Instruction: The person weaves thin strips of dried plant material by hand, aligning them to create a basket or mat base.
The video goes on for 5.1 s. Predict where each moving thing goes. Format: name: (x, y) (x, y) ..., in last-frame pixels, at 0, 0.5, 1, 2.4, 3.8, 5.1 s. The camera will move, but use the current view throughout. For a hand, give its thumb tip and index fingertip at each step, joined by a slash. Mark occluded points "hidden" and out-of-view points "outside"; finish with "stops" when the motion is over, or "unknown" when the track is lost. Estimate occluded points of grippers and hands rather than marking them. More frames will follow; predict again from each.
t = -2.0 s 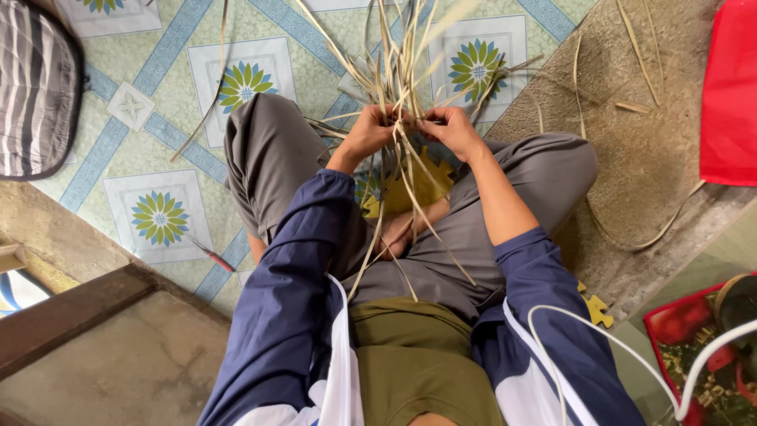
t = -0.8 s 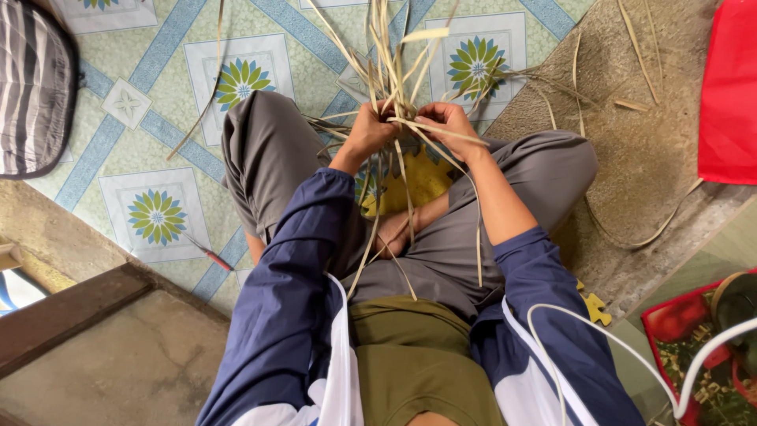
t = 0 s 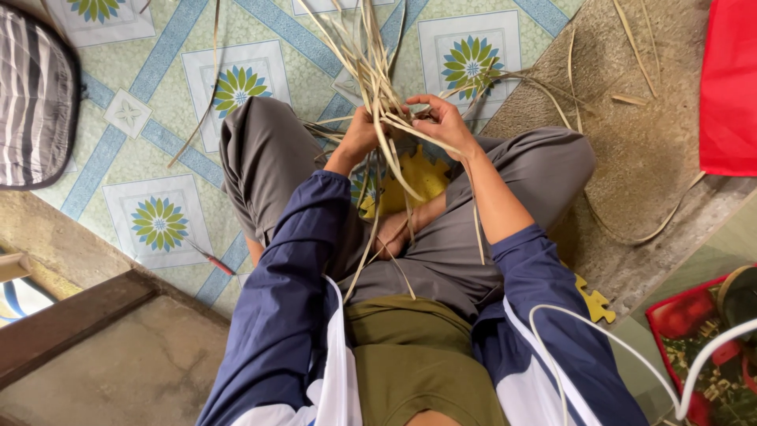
left hand: (400, 126)/(407, 116) (405, 126)/(404, 120) (403, 127)/(406, 124) (408, 124)/(406, 115) (422, 128)/(407, 125) (409, 97)/(400, 100)
right hand: (410, 123)/(407, 99) (407, 127)/(410, 103) (405, 128)/(409, 115) (407, 129)/(415, 110) (429, 289)/(410, 289) (377, 164)/(371, 166)

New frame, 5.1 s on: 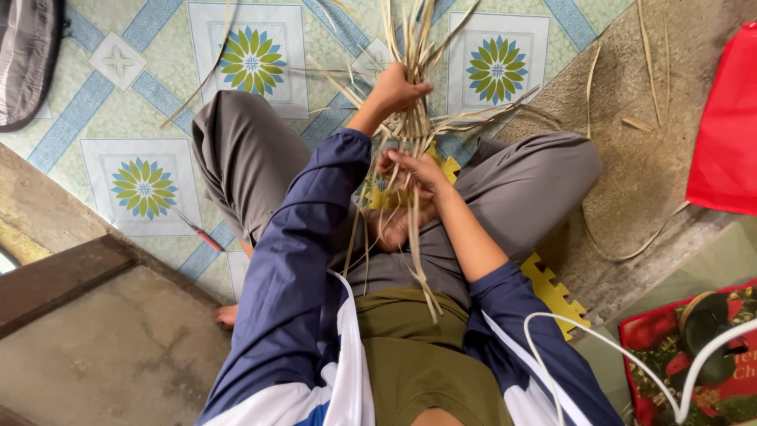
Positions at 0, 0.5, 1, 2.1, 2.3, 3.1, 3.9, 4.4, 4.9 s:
partly woven bundle of dried plant strips: (413, 118) (412, 124) (419, 122) (428, 116) stops
left hand: (430, 88)/(420, 90) (390, 137)/(383, 140) (396, 154)/(388, 139) (418, 132)/(414, 138) (420, 132)/(416, 138) (426, 141)/(422, 142) (422, 145)/(417, 152) (419, 149)/(421, 128) (415, 147)/(417, 131)
right hand: (389, 154)/(382, 154) (399, 145)/(396, 150) (404, 140)/(401, 142) (431, 135)/(431, 149) (443, 124)/(440, 136) (437, 128)/(439, 138) (432, 131)/(436, 140) stops

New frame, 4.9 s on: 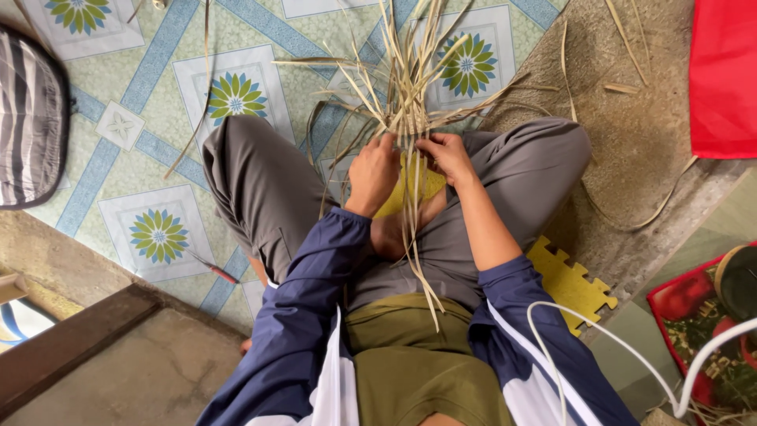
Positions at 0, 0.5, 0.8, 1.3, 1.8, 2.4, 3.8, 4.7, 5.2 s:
partly woven bundle of dried plant strips: (409, 122) (407, 122) (408, 122) (406, 121) (408, 124) (413, 118) (405, 112) (410, 100) (408, 98)
left hand: (396, 154)/(395, 138) (394, 150)/(396, 163) (397, 152)/(401, 164) (395, 155)/(399, 163) (407, 153)/(401, 170) (407, 126)/(402, 125) (406, 92)/(389, 126) (403, 115)/(400, 113) (400, 106)/(397, 109)
right hand: (414, 141)/(419, 145) (411, 142)/(414, 142) (412, 142)/(415, 142) (411, 143)/(414, 141) (408, 144)/(411, 142) (416, 146)/(421, 135) (420, 140)/(426, 135) (426, 116)/(419, 100) (425, 113)/(425, 106)

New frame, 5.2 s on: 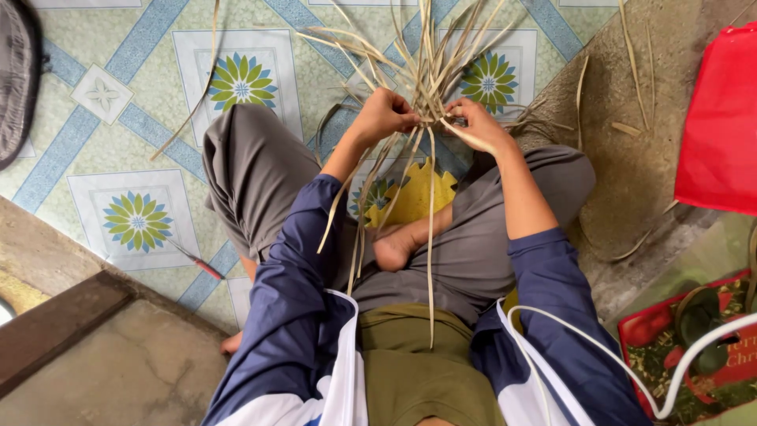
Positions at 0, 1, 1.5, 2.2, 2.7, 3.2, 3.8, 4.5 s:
left hand: (421, 120)/(417, 122) (421, 124)/(416, 124) (429, 138)/(434, 132) (422, 129)/(419, 123) (419, 121)/(417, 122) (440, 133)/(438, 127) (435, 127)/(439, 131) (424, 123)/(424, 123)
right hand: (444, 129)/(444, 121) (442, 135)/(440, 125) (434, 133)/(437, 126) (440, 128)/(442, 124) (441, 131)/(442, 127) (453, 124)/(446, 120) (429, 143)/(432, 140) (436, 139)/(438, 137)

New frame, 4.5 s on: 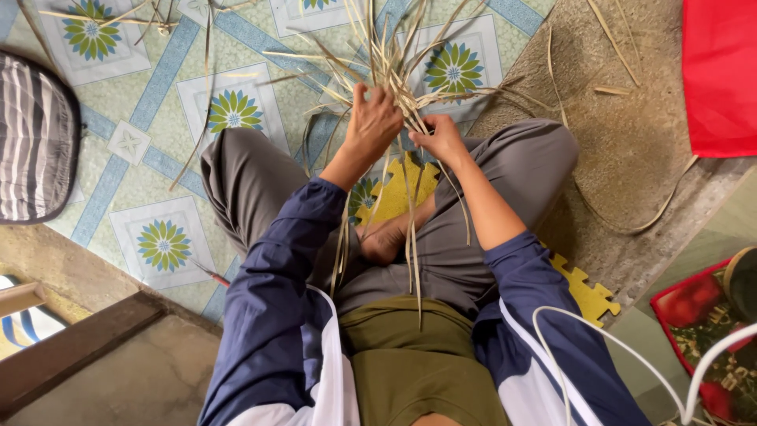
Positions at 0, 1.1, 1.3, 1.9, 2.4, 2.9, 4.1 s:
partly woven bundle of dried plant strips: (408, 112) (398, 92) (394, 91) (398, 110) (404, 116) stops
left hand: (388, 117)/(388, 117) (388, 104)/(384, 107) (386, 103)/(382, 106) (387, 119)/(383, 122) (395, 131)/(390, 133) (400, 135)/(392, 135) (400, 135)/(393, 136)
right hand: (409, 133)/(412, 131) (424, 101)/(418, 87) (408, 107)/(402, 69) (406, 122)/(409, 107) (423, 127)/(420, 109) (434, 107)/(429, 102) (429, 123)/(413, 119)

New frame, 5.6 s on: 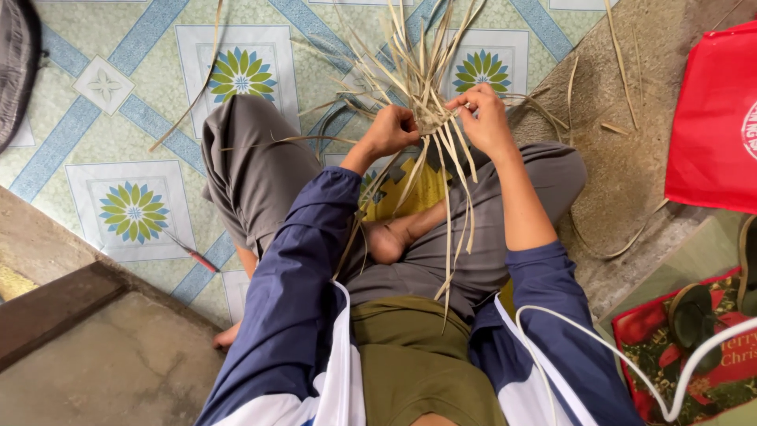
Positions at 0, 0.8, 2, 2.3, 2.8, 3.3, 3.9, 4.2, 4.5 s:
partly woven bundle of dried plant strips: (431, 117) (432, 120) (433, 120) (432, 121) (430, 130) (430, 133) (434, 133) stops
left hand: (423, 138)/(416, 136) (422, 137)/(415, 136) (425, 136)/(419, 135) (426, 136)/(418, 135) (424, 139)/(420, 138) (431, 148)/(428, 141) (432, 142)/(425, 122) (438, 147)/(430, 126) (432, 143)/(429, 133)
right hand: (461, 109)/(451, 107) (456, 125)/(447, 123) (428, 122)/(433, 118) (425, 126)/(431, 122) (424, 154)/(428, 149) (425, 162)/(426, 157) (431, 159)/(432, 148) (438, 144)/(436, 137) (435, 138)/(435, 134)

